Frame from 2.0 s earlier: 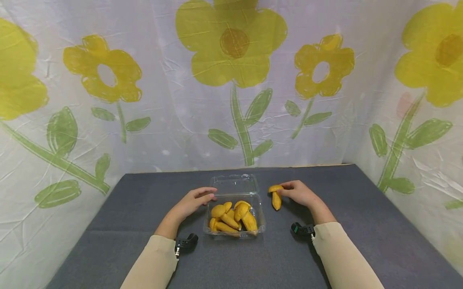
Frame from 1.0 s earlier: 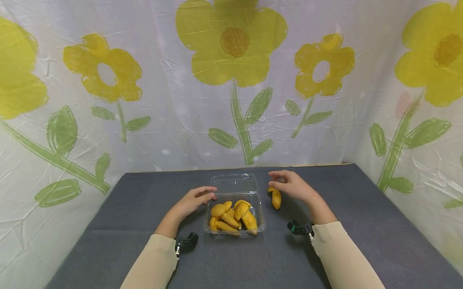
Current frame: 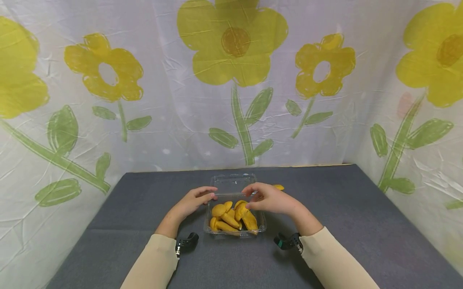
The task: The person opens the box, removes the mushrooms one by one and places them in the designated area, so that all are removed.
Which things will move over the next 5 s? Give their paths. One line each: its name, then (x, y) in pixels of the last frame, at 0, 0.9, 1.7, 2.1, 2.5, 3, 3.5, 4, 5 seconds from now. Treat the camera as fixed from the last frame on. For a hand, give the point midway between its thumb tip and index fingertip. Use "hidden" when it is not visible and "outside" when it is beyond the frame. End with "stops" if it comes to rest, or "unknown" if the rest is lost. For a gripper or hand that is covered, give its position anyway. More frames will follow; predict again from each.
yellow mushroom: (247, 217) (246, 216) (254, 205) (262, 200) (271, 195) (280, 191) (288, 189) (295, 192) (294, 195)
right hand: (240, 200) (237, 210) (247, 196) (255, 190) (265, 185) (274, 181) (283, 178) (290, 183) (291, 188)

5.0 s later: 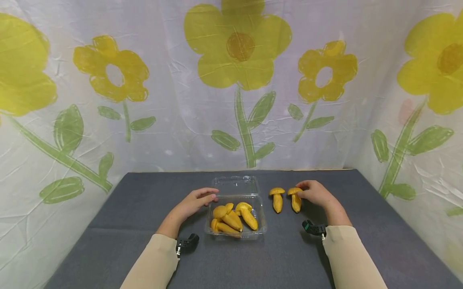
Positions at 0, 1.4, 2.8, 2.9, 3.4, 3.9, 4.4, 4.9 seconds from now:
right hand: (292, 191) (270, 179) (245, 198) (243, 199) (238, 205) stops

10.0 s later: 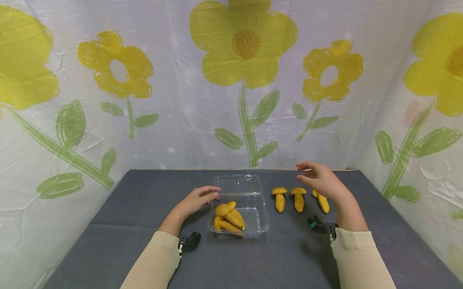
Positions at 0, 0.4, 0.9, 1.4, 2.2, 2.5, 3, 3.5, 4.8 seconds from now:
yellow mushroom: (229, 216) (229, 216) (229, 216) (229, 216) (229, 216) (229, 216) (228, 216) (227, 213) (250, 198)
right hand: (291, 172) (279, 175) (263, 181) (247, 189) (227, 209) (225, 214) (224, 215) (226, 209) (245, 196)

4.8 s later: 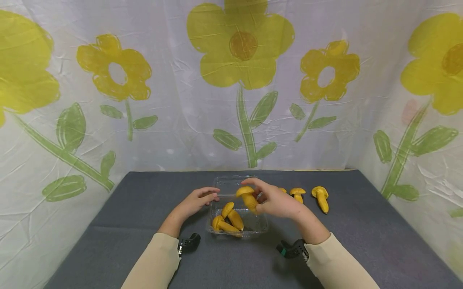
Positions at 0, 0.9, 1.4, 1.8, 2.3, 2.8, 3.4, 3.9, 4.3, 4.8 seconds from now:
yellow mushroom: (248, 198) (270, 204) (275, 213) (279, 217) (280, 223) (280, 224) (284, 220) stops
right hand: (243, 196) (265, 204) (271, 209) (274, 211) (276, 216) (276, 216) (263, 199) (241, 197) (231, 203) (227, 210)

